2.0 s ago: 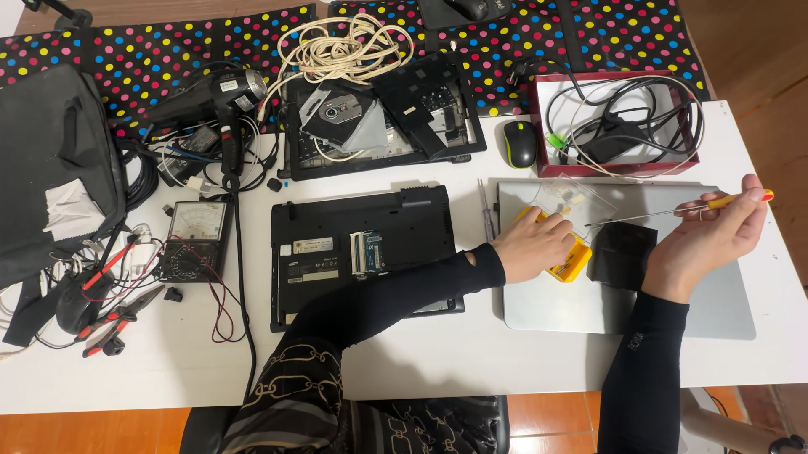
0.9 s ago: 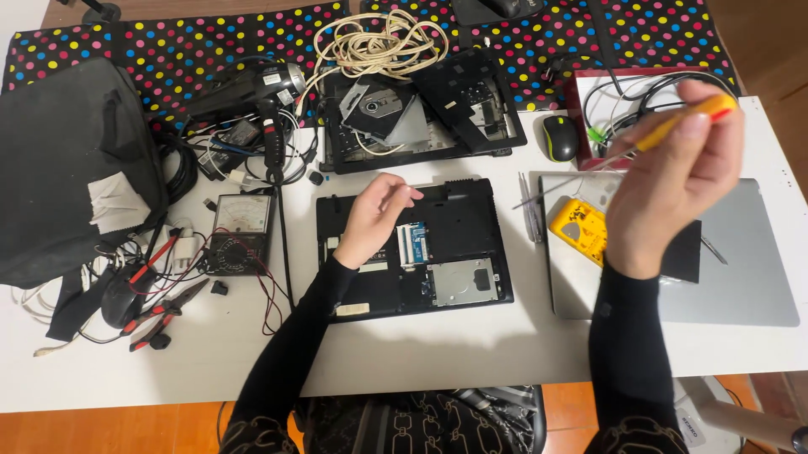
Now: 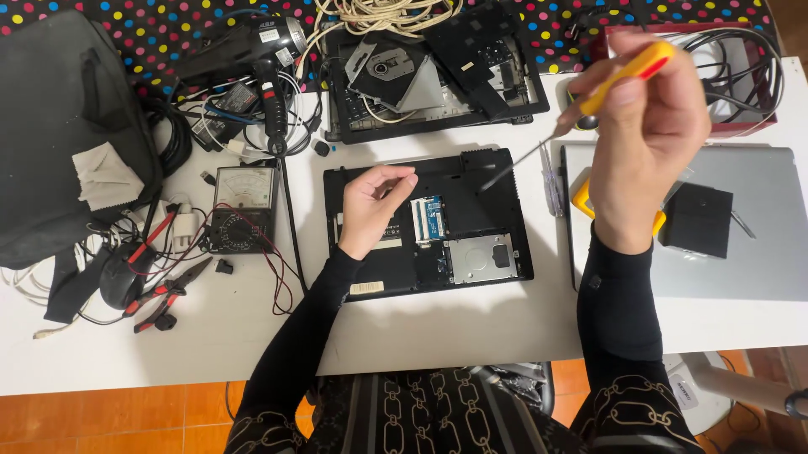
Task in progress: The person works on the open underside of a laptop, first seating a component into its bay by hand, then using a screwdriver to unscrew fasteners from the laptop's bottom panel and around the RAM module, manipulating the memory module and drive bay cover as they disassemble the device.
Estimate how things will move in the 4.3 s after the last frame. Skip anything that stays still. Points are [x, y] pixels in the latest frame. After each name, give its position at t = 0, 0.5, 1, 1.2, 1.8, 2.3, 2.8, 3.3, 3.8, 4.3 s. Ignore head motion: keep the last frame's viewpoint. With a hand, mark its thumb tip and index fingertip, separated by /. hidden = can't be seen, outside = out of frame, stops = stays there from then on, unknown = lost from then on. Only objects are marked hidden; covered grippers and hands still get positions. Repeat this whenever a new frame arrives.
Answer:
yellow and red screwdriver: [585, 111] [655, 102] [651, 120] [646, 126] [645, 122] [654, 117] [652, 116] [648, 125] [628, 119] [569, 170]
tiny screw: hidden hidden [439, 133] [443, 148] [448, 146] [448, 146] [448, 143] [453, 146] [471, 163] [521, 223]
left hand: [412, 181]/[412, 170] [423, 140]/[431, 124] [432, 144]/[423, 100] [436, 148]/[429, 105] [439, 152]/[435, 110] [438, 152]/[430, 107] [442, 155]/[434, 110] [446, 157]/[440, 116] [464, 174]/[466, 133] [515, 227]/[530, 199]
right hand: [630, 79]/[618, 56] [729, 106]/[731, 76] [732, 131]/[735, 98] [727, 129]/[725, 105] [721, 121]/[720, 94] [735, 118]/[732, 92] [731, 119]/[728, 92] [722, 121]/[731, 99] [655, 123]/[733, 60] [563, 169]/[586, 129]

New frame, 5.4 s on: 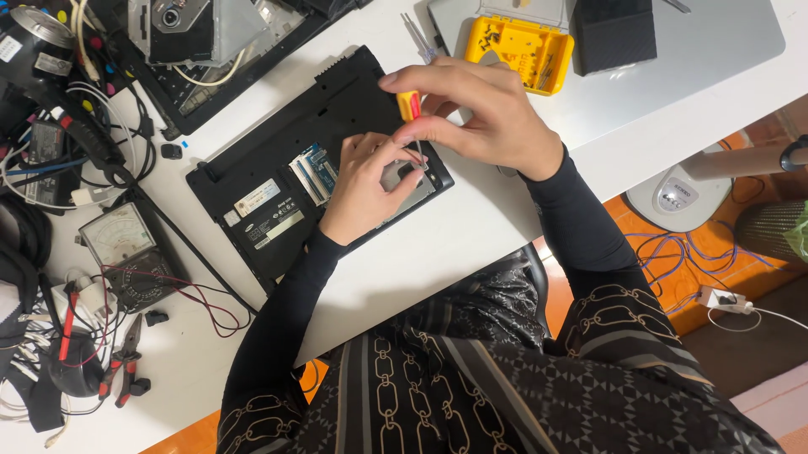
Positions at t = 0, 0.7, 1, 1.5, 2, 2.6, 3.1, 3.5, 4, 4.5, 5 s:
yellow and red screwdriver: [412, 113] [434, 124] [455, 121] [458, 116] [454, 131] [461, 89] [469, 106] [477, 130] [466, 120] [448, 92] [429, 99]
left hand: [421, 177]/[416, 155] [434, 185]/[418, 145] [433, 193]/[417, 170] [417, 188]/[415, 166] [419, 188]/[418, 167] [415, 176]/[409, 154] [422, 176]/[417, 164] [412, 183]/[409, 156] [421, 182]/[417, 158] [424, 174]/[417, 154] [424, 176]/[417, 148]
right hand: [405, 139]/[394, 85] [440, 117]/[431, 87] [453, 124]/[469, 93] [467, 114]/[469, 71] [469, 123]/[473, 85] [478, 80]/[478, 38] [493, 102]/[491, 57] [505, 125]/[504, 103] [489, 115]/[489, 79] [461, 89]/[452, 51] [429, 94]/[430, 55]

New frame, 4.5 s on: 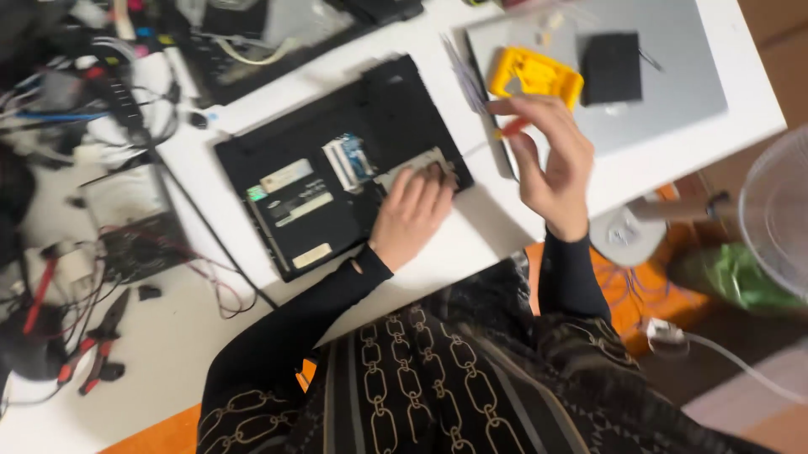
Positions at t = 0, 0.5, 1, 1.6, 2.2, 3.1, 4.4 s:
yellow and red screwdriver: [502, 132] [488, 135] [486, 135] [491, 139] [464, 141] [483, 129] [481, 131]
right hand: [512, 131]/[513, 102] [487, 132]/[497, 103] [487, 129]/[498, 104] [502, 137]/[522, 103] [468, 134]/[474, 107] [497, 124]/[510, 99] [490, 129]/[505, 99]

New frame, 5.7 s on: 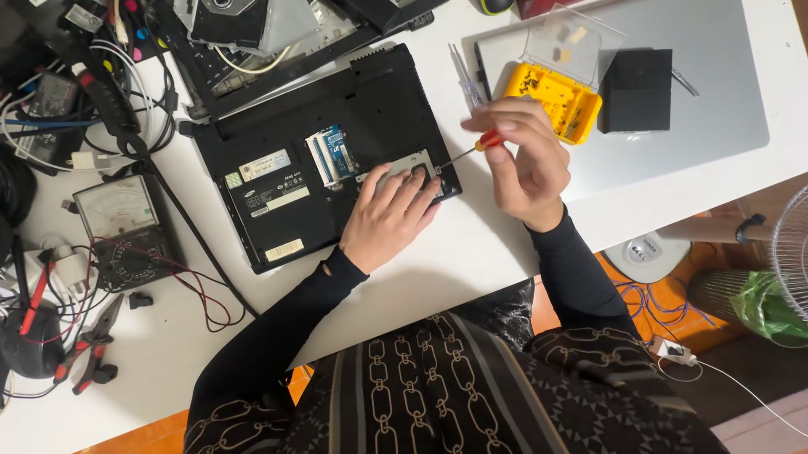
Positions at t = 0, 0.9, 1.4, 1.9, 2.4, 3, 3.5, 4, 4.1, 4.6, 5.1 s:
yellow and red screwdriver: [480, 145] [476, 158] [469, 155] [472, 161] [479, 160] [470, 162] stops
right hand: [485, 146]/[498, 123] [473, 156]/[492, 136] [473, 157]/[486, 139] [481, 157]/[499, 132] [472, 168]/[495, 136] [476, 165]/[491, 143] [466, 160]/[490, 136] [467, 169]/[480, 139] [468, 169]/[480, 140] [470, 160]/[477, 135] [467, 159]/[467, 140]

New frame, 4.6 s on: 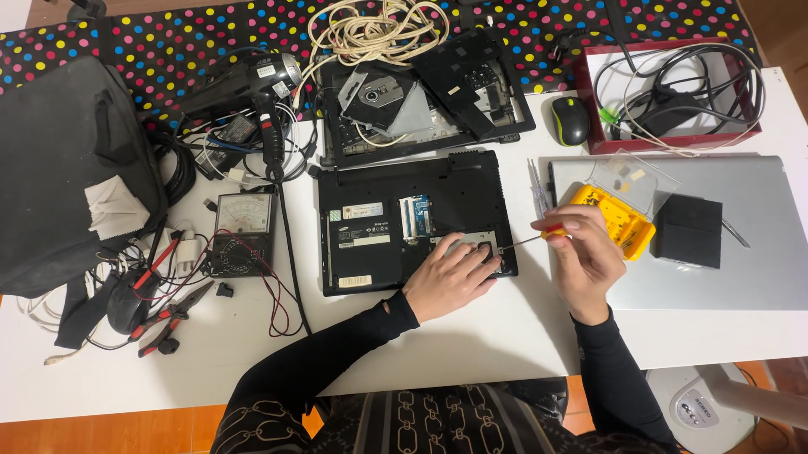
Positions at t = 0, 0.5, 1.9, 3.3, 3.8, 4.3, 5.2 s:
yellow and red screwdriver: [543, 235] [544, 236] [545, 232] [542, 236] [551, 235] [645, 199] [761, 143]
left hand: [492, 282]/[495, 256] [493, 282]/[496, 255] [493, 278]/[495, 252] [493, 279]/[495, 253] [493, 278]/[496, 253] [492, 282]/[497, 245] [495, 271]/[503, 236]
right hand: [550, 236]/[561, 216] [547, 235]/[549, 220] [541, 230]/[547, 220] [541, 233]/[548, 222] [561, 233]/[565, 220] [691, 189]/[686, 185] [800, 145]/outside

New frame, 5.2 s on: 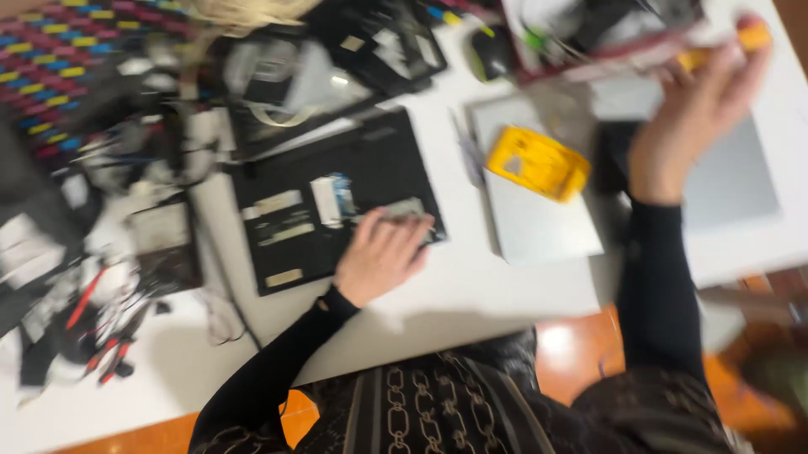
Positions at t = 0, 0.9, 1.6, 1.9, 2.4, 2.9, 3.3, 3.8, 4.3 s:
yellow and red screwdriver: [688, 61] [673, 63] [644, 86] [614, 101] [608, 109] [600, 113] stops
left hand: [427, 252]/[426, 217] [422, 311]/[404, 273] [399, 320]/[390, 304] [393, 328]/[388, 310] [388, 336]/[383, 321] [390, 341]/[384, 328] stops
right hand: [727, 57]/[742, 31] [728, 33]/[705, 39] [679, 67]/[670, 59] [649, 81]/[637, 75] [640, 93]/[628, 86] [631, 90]/[619, 86] [637, 93]/[626, 82] [633, 93]/[621, 85] [631, 90]/[620, 83]

